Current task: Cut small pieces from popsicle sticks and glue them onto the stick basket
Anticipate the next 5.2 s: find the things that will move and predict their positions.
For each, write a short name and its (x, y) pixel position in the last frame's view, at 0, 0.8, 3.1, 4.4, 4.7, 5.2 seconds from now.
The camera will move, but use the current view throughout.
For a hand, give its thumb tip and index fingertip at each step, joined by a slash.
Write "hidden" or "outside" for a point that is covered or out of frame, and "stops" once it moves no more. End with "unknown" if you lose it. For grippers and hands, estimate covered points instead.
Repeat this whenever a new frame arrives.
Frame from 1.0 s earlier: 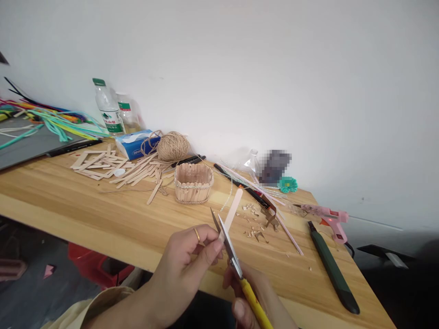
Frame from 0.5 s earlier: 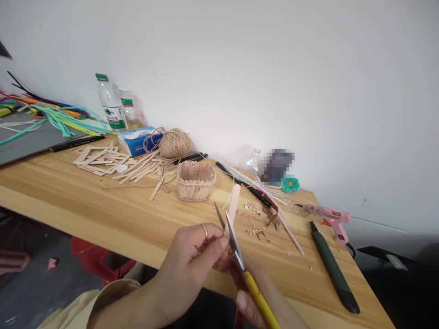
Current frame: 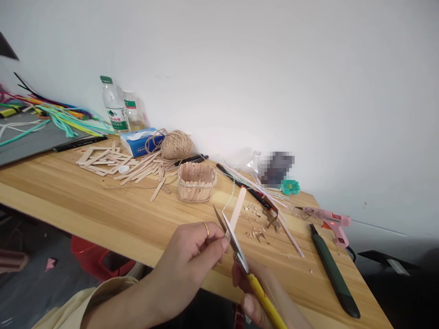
scissors with yellow and red handles: (244, 265) (244, 267) (245, 267) hidden (282, 255) (278, 250)
long wooden popsicle stick: (236, 211) (242, 214) (243, 217) (230, 221) stops
small piece of popsicle stick: hidden hidden hidden hidden (233, 254) (232, 264)
left hand: (226, 236)/(219, 261) (233, 242)/(232, 254) (231, 238)/(225, 256) (233, 230)/(232, 235) (234, 258)/(229, 266) (216, 258)/(224, 259)
right hand: (241, 296)/(239, 290) (245, 299)/(236, 289) (235, 286)/(238, 297) unknown

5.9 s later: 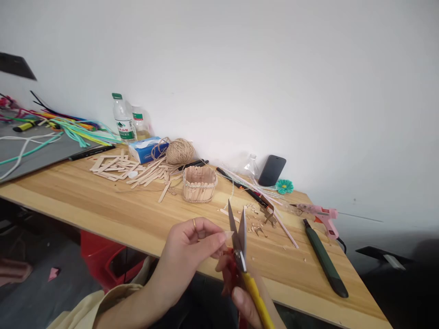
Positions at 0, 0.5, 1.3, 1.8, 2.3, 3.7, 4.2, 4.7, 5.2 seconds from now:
scissors with yellow and red handles: (241, 262) (235, 260) (236, 256) (237, 255) (240, 257) (241, 263) (240, 262) (241, 264) (259, 249)
left hand: (227, 234)/(224, 239) (228, 233)/(221, 243) (229, 229)/(222, 239) (230, 228)/(224, 236) (229, 230)/(223, 238) (233, 234)/(226, 235) (232, 235)/(224, 238) (231, 237)/(225, 238) (229, 227)/(223, 228)
right hand: (234, 291)/(220, 273) (228, 289)/(212, 247) (225, 279)/(211, 253) (232, 282)/(220, 268) (232, 278)/(231, 278) (239, 294)/(221, 270) (237, 292)/(222, 268) (239, 290)/(232, 284) (240, 263)/(238, 273)

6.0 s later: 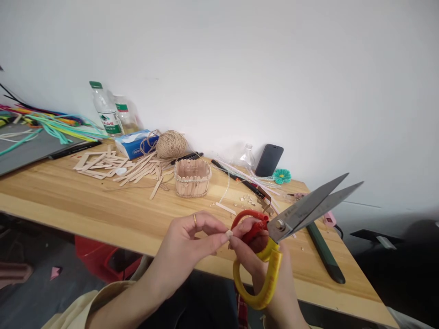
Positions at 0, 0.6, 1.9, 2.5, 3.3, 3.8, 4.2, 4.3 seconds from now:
scissors with yellow and red handles: (276, 230) (235, 254) (233, 256) (240, 255) (233, 254) stops
small piece of popsicle stick: (228, 234) (222, 224) stops
left hand: (228, 232)/(226, 231) (220, 222)/(218, 223) (220, 225)/(217, 230) (219, 225)/(215, 221) (220, 222)/(214, 224) (222, 225)/(216, 229) stops
right hand: (228, 233)/(238, 236) (226, 290)/(216, 269) (225, 284)/(232, 282) (239, 286)/(228, 280) (227, 290)/(212, 262) (225, 286)/(219, 266) (225, 284)/(217, 239) (224, 284)/(217, 240)

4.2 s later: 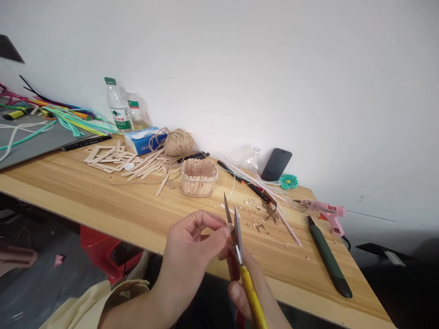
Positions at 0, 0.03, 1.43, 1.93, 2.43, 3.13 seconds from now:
right hand: (232, 289)/(223, 241) (231, 289)/(222, 242) (236, 292)/(225, 268) (232, 290)/(228, 273) (233, 293)/(232, 277) (240, 297)/(225, 275)

